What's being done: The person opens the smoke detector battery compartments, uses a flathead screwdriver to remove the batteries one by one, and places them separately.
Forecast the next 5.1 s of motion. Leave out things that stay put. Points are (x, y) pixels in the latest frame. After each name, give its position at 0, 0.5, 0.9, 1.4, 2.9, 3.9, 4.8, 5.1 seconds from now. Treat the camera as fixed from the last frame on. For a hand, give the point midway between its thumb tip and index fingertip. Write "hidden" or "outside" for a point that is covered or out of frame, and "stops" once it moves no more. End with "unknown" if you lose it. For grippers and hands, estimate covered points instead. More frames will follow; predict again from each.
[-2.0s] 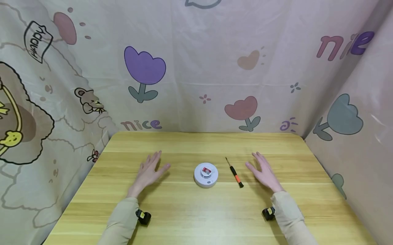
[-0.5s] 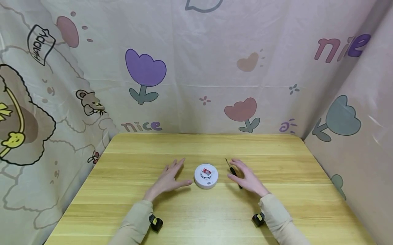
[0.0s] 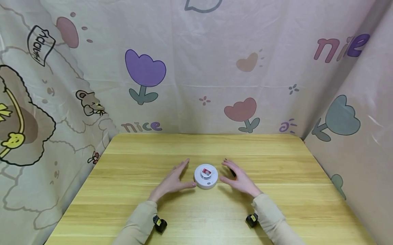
left hand: (188, 173) (190, 175) (192, 176) (194, 177) stops
right hand: (218, 172) (214, 174) (213, 175) (211, 175) (209, 177) (208, 180) stops

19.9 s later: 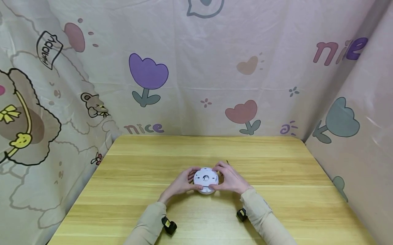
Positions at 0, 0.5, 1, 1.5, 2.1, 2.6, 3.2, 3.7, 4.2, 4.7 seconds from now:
white oblong mounting plate: (206, 178) (211, 175) (218, 174) (228, 172) (239, 169) (245, 168) stops
right hand: (207, 182) (212, 180) (219, 179) (229, 177) (240, 175) (247, 174) (250, 174) (250, 175) (251, 171) (248, 172)

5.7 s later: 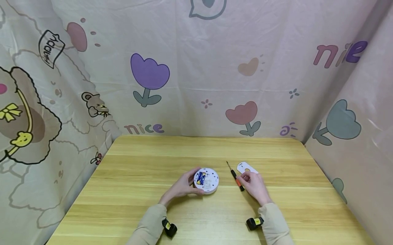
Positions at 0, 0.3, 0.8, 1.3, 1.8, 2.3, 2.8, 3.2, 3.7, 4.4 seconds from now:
right hand: (236, 180) (234, 181) (233, 181) (234, 182) (234, 182) (234, 180) (234, 175) (234, 174) (235, 176) (233, 171)

